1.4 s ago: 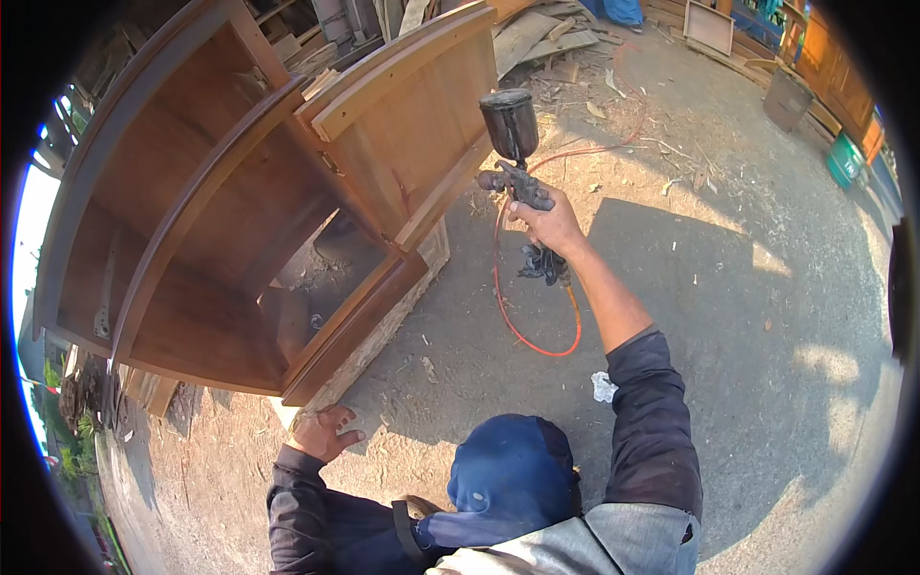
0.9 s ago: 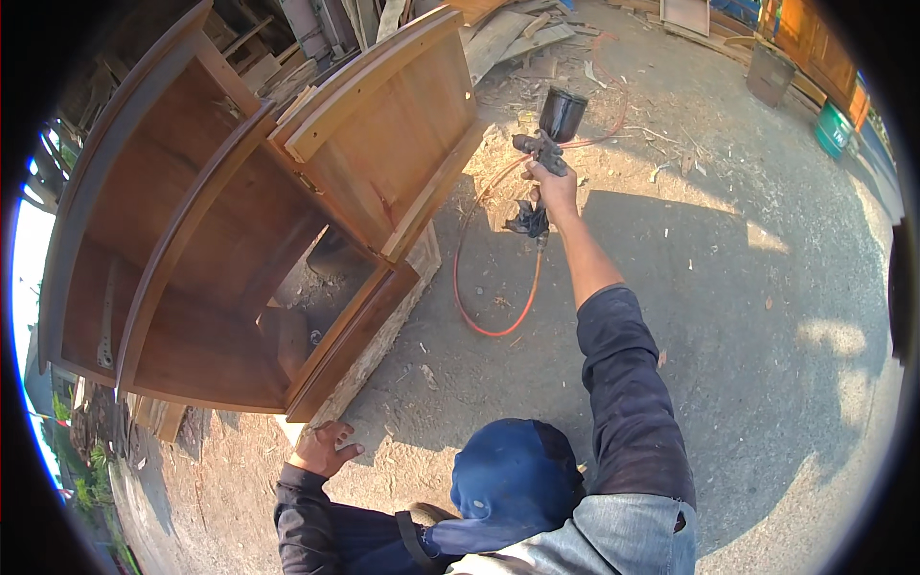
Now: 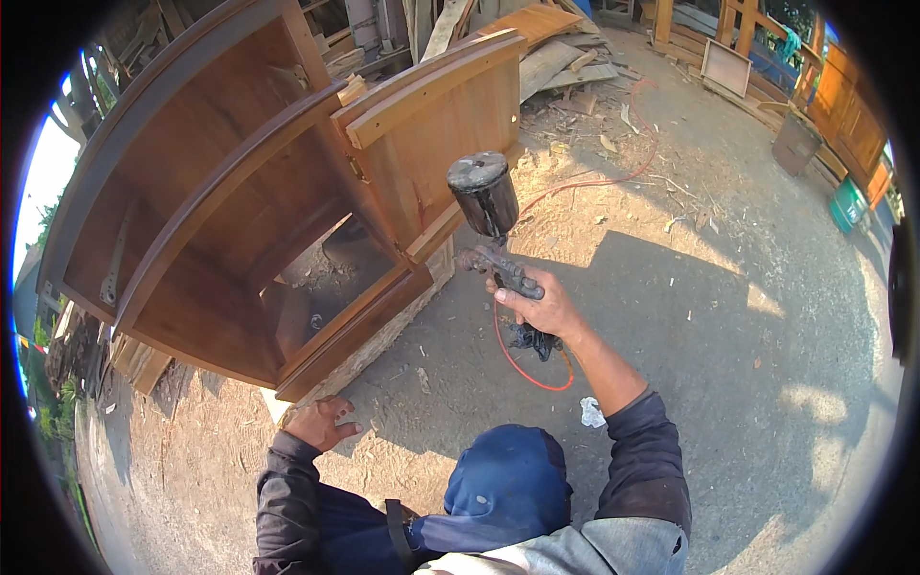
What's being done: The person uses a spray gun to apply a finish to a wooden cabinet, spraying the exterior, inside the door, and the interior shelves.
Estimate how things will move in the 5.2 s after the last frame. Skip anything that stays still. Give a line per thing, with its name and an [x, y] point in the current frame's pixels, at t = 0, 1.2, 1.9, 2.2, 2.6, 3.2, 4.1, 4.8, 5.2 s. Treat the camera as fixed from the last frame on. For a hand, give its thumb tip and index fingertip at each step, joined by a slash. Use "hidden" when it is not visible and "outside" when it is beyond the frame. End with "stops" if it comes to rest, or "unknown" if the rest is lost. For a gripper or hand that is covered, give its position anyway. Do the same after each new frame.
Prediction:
spray gun with black paint cup: [497, 252] [522, 188] [539, 133] [571, 113] [520, 141] [518, 138] [559, 117] [524, 132] [574, 97]
left hand: [360, 431]/[347, 411] [358, 429]/[345, 410] [340, 424]/[333, 408] [347, 427]/[336, 406] [349, 428]/[337, 408] [359, 426]/[347, 405] [349, 429]/[337, 411] stops
right hand: [498, 295]/[492, 281] [516, 229]/[520, 217] [529, 171]/[533, 153] [558, 149]/[568, 130] [513, 181]/[522, 174] [512, 181]/[516, 174] [545, 154]/[549, 147] [519, 170]/[517, 165] [561, 129]/[565, 128]

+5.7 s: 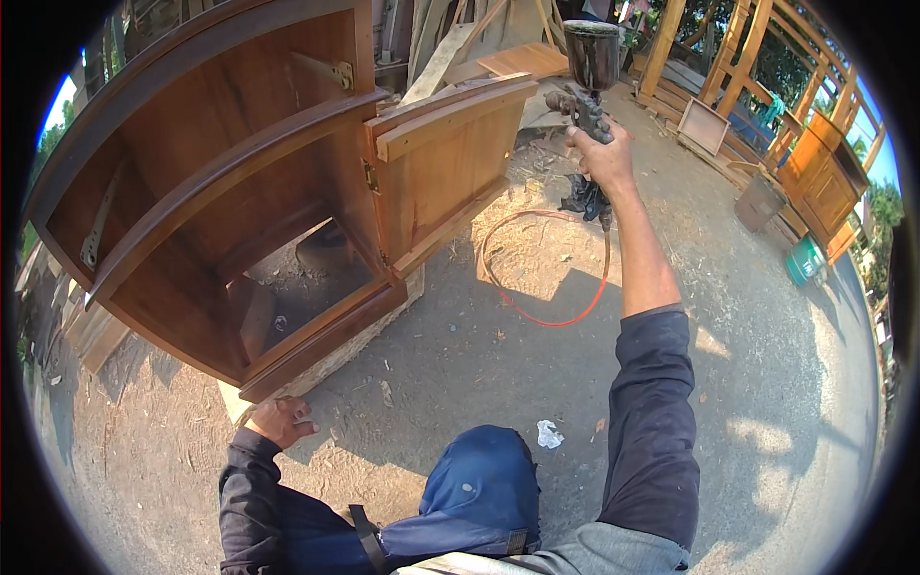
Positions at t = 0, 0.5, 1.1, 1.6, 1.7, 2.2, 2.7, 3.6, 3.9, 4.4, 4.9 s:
spray gun with black paint cup: [586, 103] [524, 100] [559, 55] [576, 50] [572, 56] [509, 72] [486, 131] [473, 156] [492, 110] [324, 69] [96, 198]
left hand: [318, 432]/[305, 415] [330, 423]/[317, 407] [316, 425]/[303, 409] [315, 425]/[302, 411] [314, 425]/[302, 410] [336, 423]/[324, 403] [311, 443]/[300, 422] [314, 445]/[304, 426] [313, 446]/[303, 422] [307, 451]/[294, 425] [305, 454]/[295, 429]
right hand: [570, 130]/[575, 128] [524, 140]/[526, 136] [554, 82]/[555, 79] [571, 77]/[577, 63] [569, 83]/[574, 70] [507, 117]/[511, 104] [460, 196]/[471, 175] [447, 218]/[454, 199] [442, 174]/[460, 152] [285, 148]/[310, 105] [102, 272]/[102, 213]

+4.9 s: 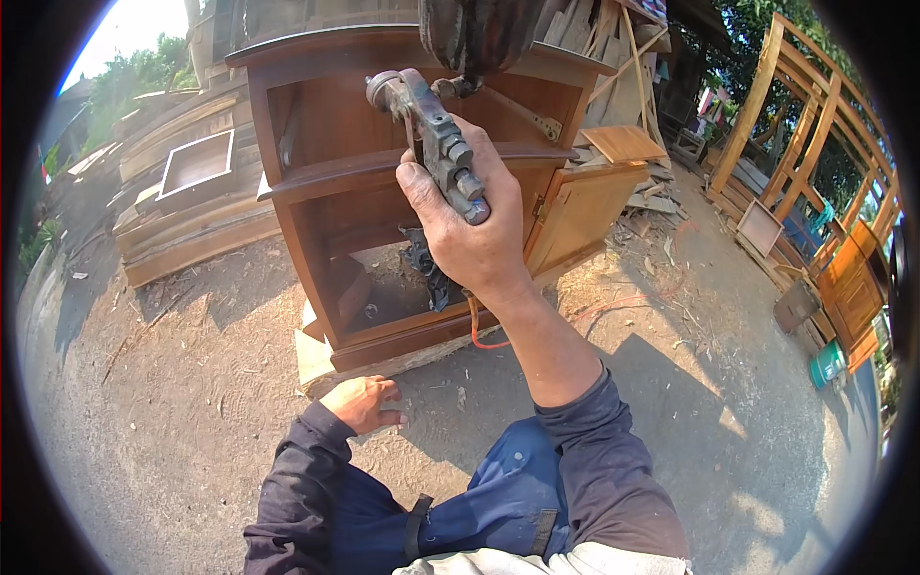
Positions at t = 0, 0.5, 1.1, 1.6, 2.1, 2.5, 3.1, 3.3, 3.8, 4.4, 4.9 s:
spray gun with black paint cup: [434, 112] [385, 113] [632, 114] [679, 130] [566, 100] [358, 119] [456, 164] [530, 164] [683, 145] [423, 121] [515, 65]
left hand: [404, 422]/[394, 399] [405, 427]/[395, 403] [412, 429]/[401, 403] [416, 429]/[403, 402] [422, 435]/[410, 407] [384, 388]/[366, 354] [466, 305]/[485, 273] [542, 331]/[593, 286] [500, 465]/[524, 438] [485, 465]/[500, 436] [479, 467]/[489, 440]
right hand: [401, 169]/[422, 126] [346, 194]/[366, 135] [595, 141]/[604, 137] [655, 150]/[669, 140] [528, 150]/[541, 130] [330, 199]/[341, 154] [430, 306]/[432, 267] [514, 319]/[516, 255] [648, 158]/[657, 164] [389, 200]/[417, 140] [479, 123]/[494, 102]

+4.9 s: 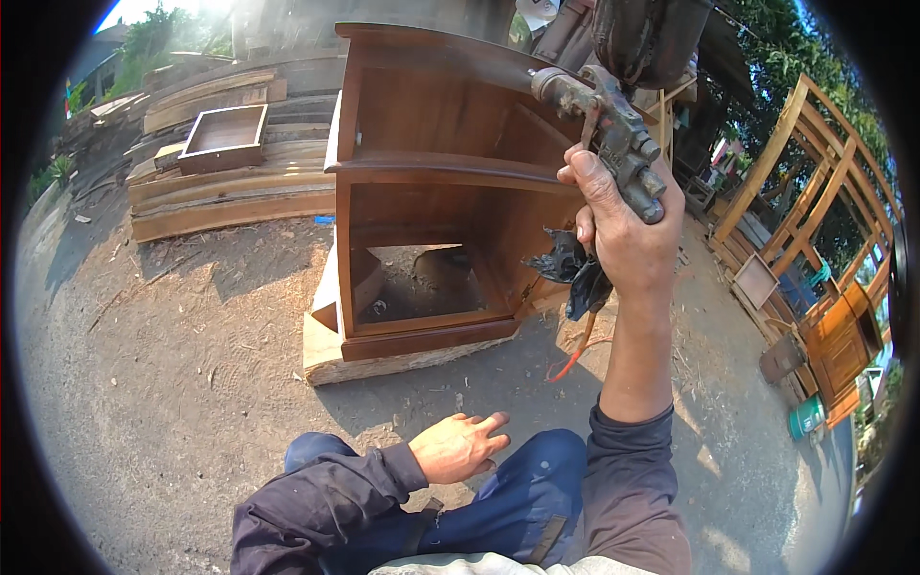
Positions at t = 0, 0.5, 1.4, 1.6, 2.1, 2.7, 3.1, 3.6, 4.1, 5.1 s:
spray gun with black paint cup: [614, 115] [729, 195] [549, 115] [559, 97] [496, 221] [489, 308] [504, 306] [489, 152] [446, 136] [446, 125]
left hand: [487, 467]/[501, 442] [492, 461]/[503, 438] [482, 470]/[483, 447] [482, 471]/[484, 447] [480, 474]/[482, 451] [446, 481]/[443, 456] [448, 472]/[443, 447] [434, 466]/[423, 444] [435, 456]/[420, 439] [439, 452]/[425, 433]
right hand: [580, 156]/[587, 139] [704, 207]/[708, 205] [514, 159]/[521, 136] [513, 145]/[517, 122] [481, 280]/[487, 232] [498, 351]/[488, 318] [529, 339]/[504, 306] [485, 180]/[476, 177] [464, 165]/[443, 169] [448, 143]/[436, 137]

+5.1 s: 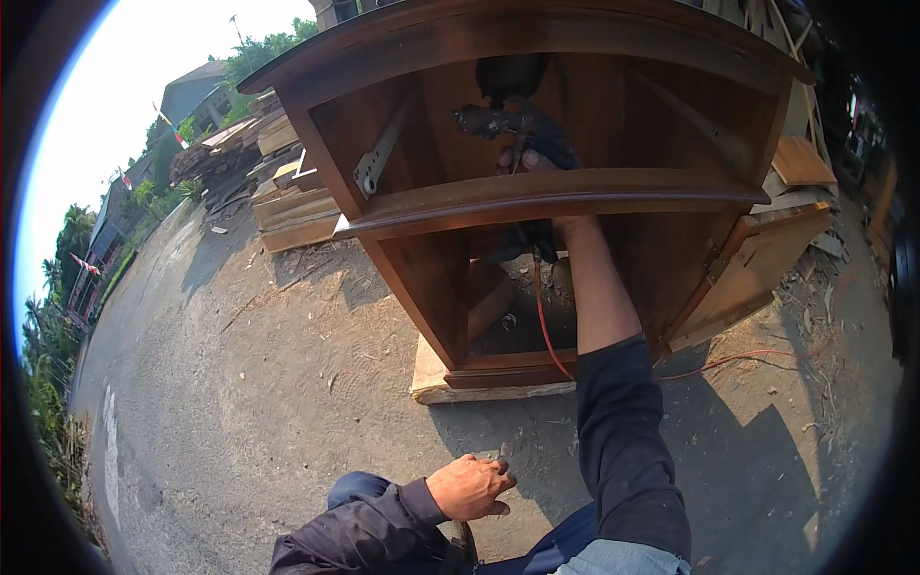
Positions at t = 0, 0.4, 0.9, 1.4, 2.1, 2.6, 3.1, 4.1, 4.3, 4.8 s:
spray gun with black paint cup: [517, 122] [523, 126] [596, 262] [805, 317] [813, 170] [847, 223] [771, 201] [739, 230] [802, 224] [861, 264]
left hand: [506, 512]/[504, 485] [512, 510]/[512, 483] [526, 505]/[530, 479] [542, 503]/[545, 487] [557, 500]/[562, 483] [555, 492]/[559, 477] stops
right hand: [523, 148]/[510, 140] [519, 158]/[506, 154] [572, 280]/[582, 269] [733, 350]/[780, 322] [757, 216]/[776, 219] [793, 266]/[817, 261] [717, 283]/[746, 274] [673, 333]/[721, 279] [762, 288]/[781, 273] [816, 306]/[836, 292]

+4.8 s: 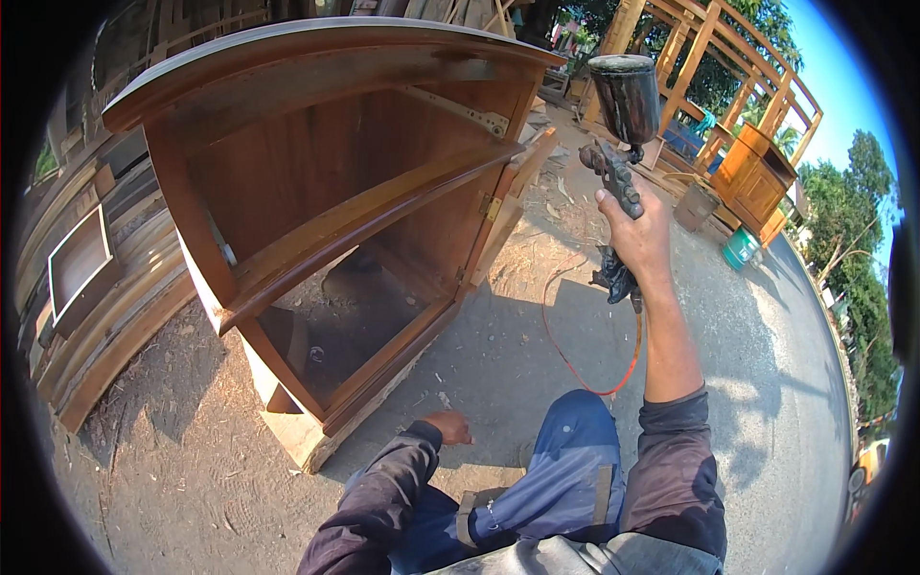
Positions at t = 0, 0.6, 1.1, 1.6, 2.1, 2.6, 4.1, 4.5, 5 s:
spray gun with black paint cup: [618, 162] [494, 280] [486, 254] [577, 238] [532, 253] [486, 308] [459, 307] [487, 252] [477, 258]
left hand: [472, 442]/[461, 434] [475, 448]/[461, 436] [465, 452]/[449, 434] [478, 484]/[456, 465] [485, 487]/[464, 470] [444, 493]/[425, 479] [435, 483]/[424, 477] [440, 489]/[422, 476] [443, 482]/[425, 472]
right hand: [596, 196]/[604, 183] [481, 353]/[486, 295] [485, 330]/[486, 262] [553, 272]/[563, 255] [512, 290]/[528, 265] [475, 342]/[485, 318] [446, 335]/[455, 313] [455, 280]/[478, 258] [452, 283]/[476, 260]

